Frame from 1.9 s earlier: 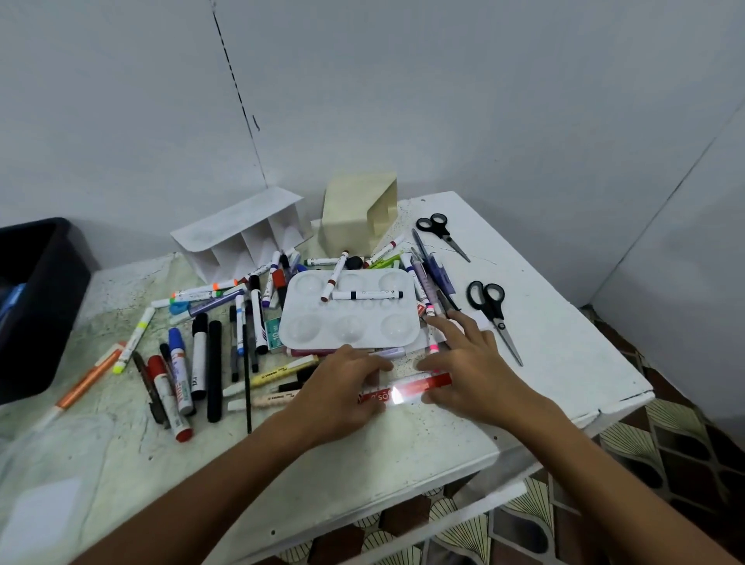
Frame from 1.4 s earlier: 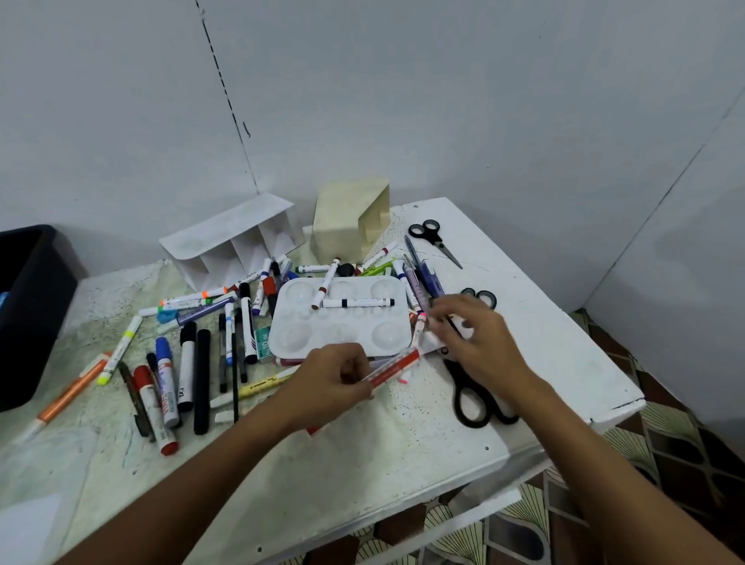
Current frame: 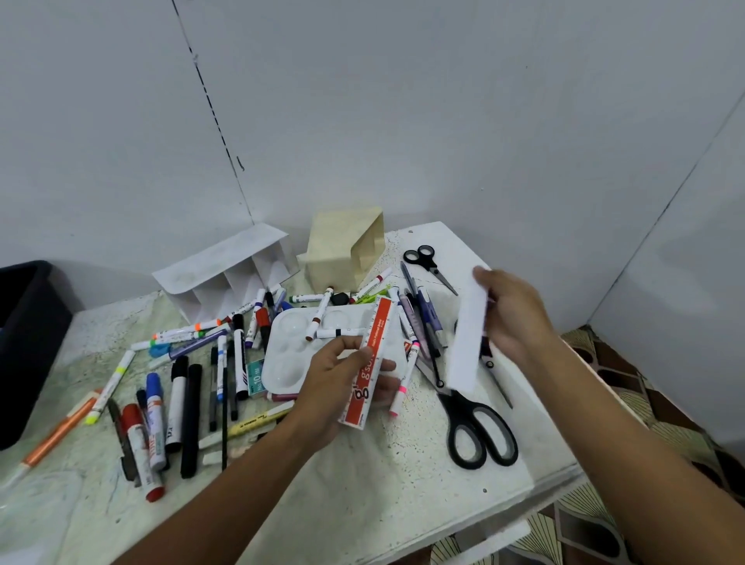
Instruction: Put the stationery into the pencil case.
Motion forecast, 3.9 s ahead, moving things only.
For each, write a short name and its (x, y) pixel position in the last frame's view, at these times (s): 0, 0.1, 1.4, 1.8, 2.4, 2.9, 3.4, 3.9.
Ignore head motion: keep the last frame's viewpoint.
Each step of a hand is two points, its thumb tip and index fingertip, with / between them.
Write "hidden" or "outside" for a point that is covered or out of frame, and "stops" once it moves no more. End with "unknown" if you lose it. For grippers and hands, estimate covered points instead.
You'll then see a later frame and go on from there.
red and white flat packet: (368, 362) (372, 362) hidden hidden hidden hidden (334, 352) (299, 349)
white flat strip: (468, 331) (425, 352) (388, 326) (403, 321) (412, 300) (383, 317) (333, 326) (298, 338)
white paint palette: (320, 348) (320, 348) (329, 350) (331, 371) (330, 387) stops
small round black sharpener: (340, 298) (340, 298) (340, 298) (339, 299) (339, 300) (357, 284) (325, 302) (289, 314)
left hand: (367, 346)/(375, 346) (370, 344)/(381, 343) (328, 336)/(325, 303) (324, 361)/(327, 324) (343, 296)/(329, 305) (357, 286)/(358, 277) (268, 334)/(263, 324) (254, 371)/(250, 342)
right hand: (471, 275)/(477, 283) (428, 293)/(426, 301) (372, 287)/(373, 282) (387, 286)/(387, 280) (394, 267)/(392, 261) (369, 274)/(357, 280) (309, 294)/(314, 295) (266, 307)/(274, 309)

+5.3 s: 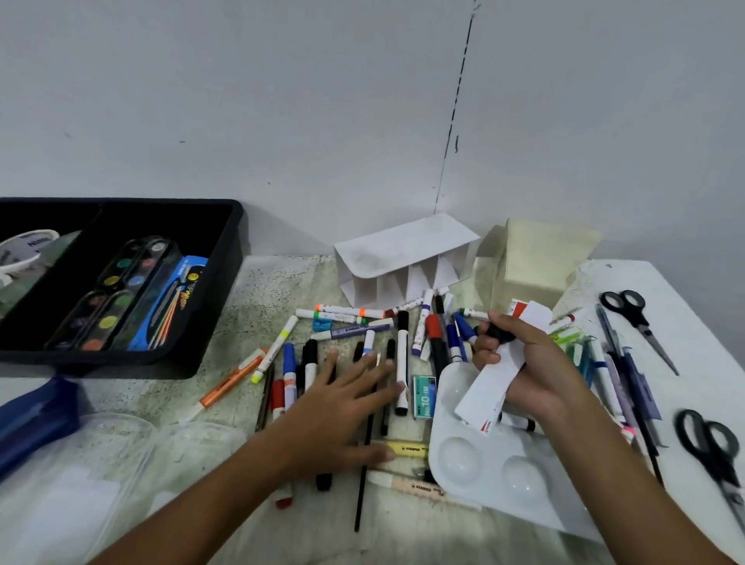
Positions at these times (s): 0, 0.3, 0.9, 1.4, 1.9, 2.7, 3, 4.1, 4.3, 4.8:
red and white flat packet: (503, 370) (496, 387) (509, 441) (494, 452) (383, 443) outside outside outside hidden hidden
white flat strip: (503, 366) (496, 383) (507, 439) (490, 443) (381, 435) outside outside outside hidden hidden
small round black sharpener: (501, 333) (492, 348) (511, 396) (500, 428) (343, 464) outside outside outside outside hidden
blue zippered pencil case: (33, 425) (33, 425) (33, 425) (33, 425) (33, 425) outside outside outside outside outside
left hand: (398, 447)/(405, 375) (396, 406)/(395, 361) (413, 424)/(409, 389) (373, 398)/(431, 391) (259, 416)/(323, 403) outside outside outside outside outside
right hand: (478, 316)/(484, 321) (478, 332)/(478, 330) (492, 369)/(479, 354) (490, 373)/(478, 397) (336, 405)/(327, 438) outside outside outside outside outside

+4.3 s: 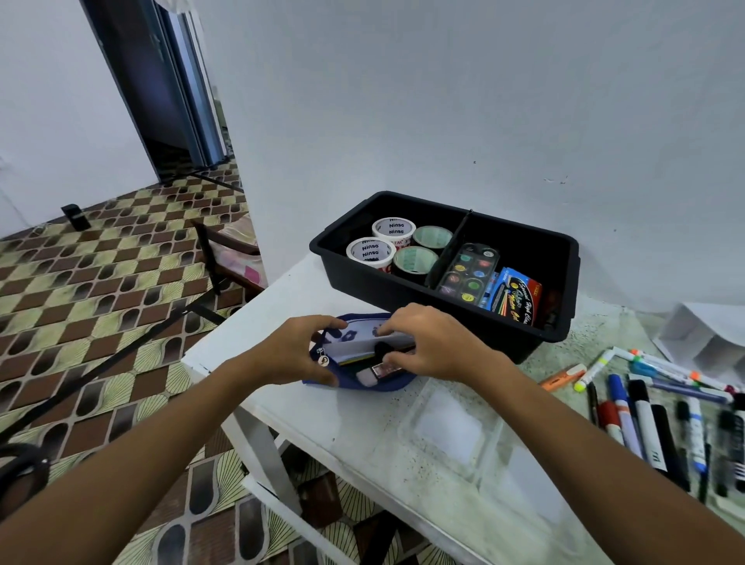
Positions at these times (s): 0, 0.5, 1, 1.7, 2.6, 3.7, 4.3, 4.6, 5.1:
blue zippered pencil case: (361, 353) (370, 352) (377, 356) (359, 356) (359, 356) (359, 356) (377, 355) (375, 356) (376, 344)
small light blue sharpener: (643, 370) (643, 370) (643, 370) (643, 370) (643, 370) (621, 393) (444, 366) (385, 384) (359, 349)
left hand: (339, 375)/(344, 322) (327, 359)/(335, 329) (345, 385)/(345, 364) (548, 463)/(547, 413) (697, 470)/(674, 416) (603, 460)/(569, 395) (370, 375)/(371, 368) (337, 391)/(355, 382) (347, 369)/(349, 321)
right hand: (382, 351)/(377, 330) (414, 365)/(397, 320) (425, 373)/(416, 354) (547, 451)/(544, 429) (689, 391)/(668, 375) (616, 393)/(622, 382) (441, 373)/(446, 354) (385, 395)/(383, 369) (364, 357)/(363, 337)

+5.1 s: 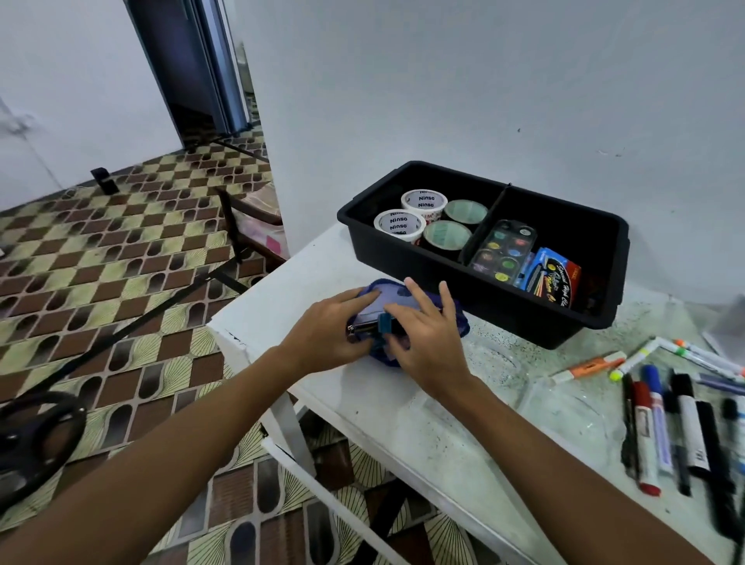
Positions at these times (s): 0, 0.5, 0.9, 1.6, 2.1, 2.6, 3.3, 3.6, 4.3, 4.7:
blue zippered pencil case: (402, 320) (396, 338) (395, 333) (421, 328) (421, 328) (421, 328) (421, 328) (421, 328) (394, 338) (391, 338)
left hand: (374, 343)/(376, 295) (373, 351)/(377, 291) (410, 363)/(406, 335) outside outside/(732, 430) outside outside (734, 470)/outside (361, 377)/(371, 325) (336, 353)/(345, 326)
right hand: (390, 333)/(390, 312) (427, 335)/(432, 290) (451, 362)/(448, 331) outside outside outside outside outside (440, 360)/(439, 324) (438, 319)/(439, 326)

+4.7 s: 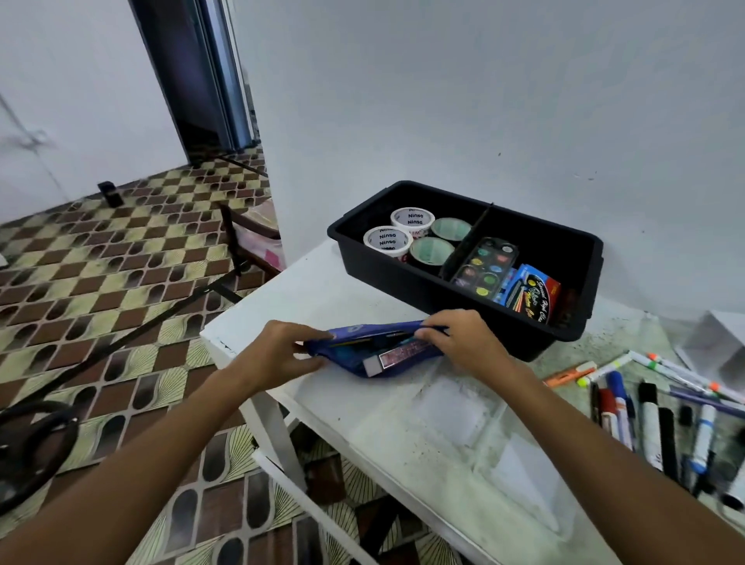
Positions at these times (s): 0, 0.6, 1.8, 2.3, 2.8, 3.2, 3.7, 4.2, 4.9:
blue zippered pencil case: (375, 348) (355, 333) (354, 333) (345, 332) (328, 325) (353, 327) (351, 352) (471, 285) (536, 280)
left hand: (320, 361)/(330, 336) (289, 344)/(294, 317) (294, 332)/(298, 316) (278, 320)/(286, 310) (256, 316)/(261, 301) (316, 359)/(323, 343) (333, 343)/(331, 304) (456, 295)/(453, 234) (534, 287)/(540, 248)
right hand: (418, 330)/(419, 337) (390, 290)/(404, 311) (302, 311)/(304, 320) (339, 307)/(350, 315) (399, 298)/(412, 295) (351, 305)/(396, 291) (346, 366)/(359, 314) (470, 298)/(483, 240) (544, 281)/(555, 256)

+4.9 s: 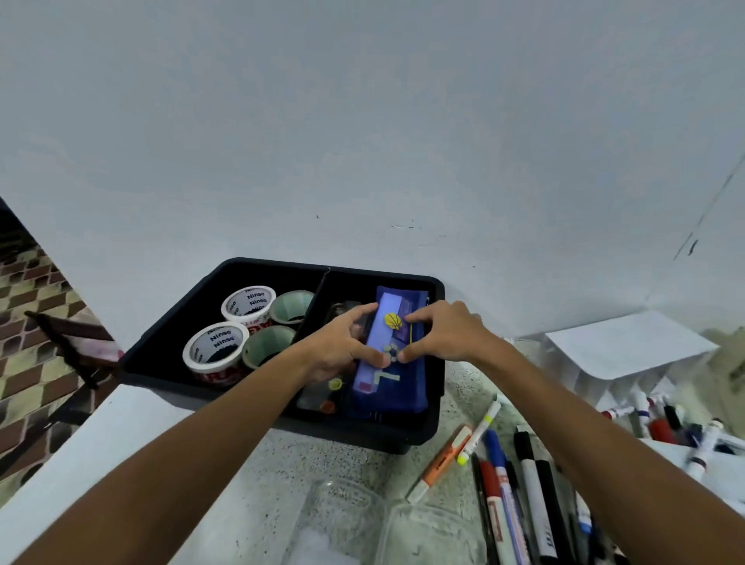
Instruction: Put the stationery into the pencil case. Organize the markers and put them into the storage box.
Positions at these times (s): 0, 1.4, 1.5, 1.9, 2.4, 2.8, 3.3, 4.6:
white marker with yellow tip: (480, 431) (480, 431) (480, 431) (480, 431) (480, 431) (487, 419) (497, 403) (254, 528)
white marker with green tip: (533, 405) (533, 405) (533, 405) (533, 405) (533, 405) (533, 405) (513, 403) (307, 526)
left hand: (385, 368)/(385, 313) (359, 443)/(367, 400) (364, 506)/(374, 454) outside/(355, 527) outside/(431, 525) (517, 432)/(517, 405) (497, 402)/(494, 381) (268, 491)/(274, 469)
right hand: (391, 361)/(401, 318) (401, 422)/(407, 396) (412, 487)/(410, 439) outside/(375, 564) (466, 523)/(447, 501) (598, 428)/(574, 408) (540, 404)/(529, 396) (306, 519)/(312, 469)

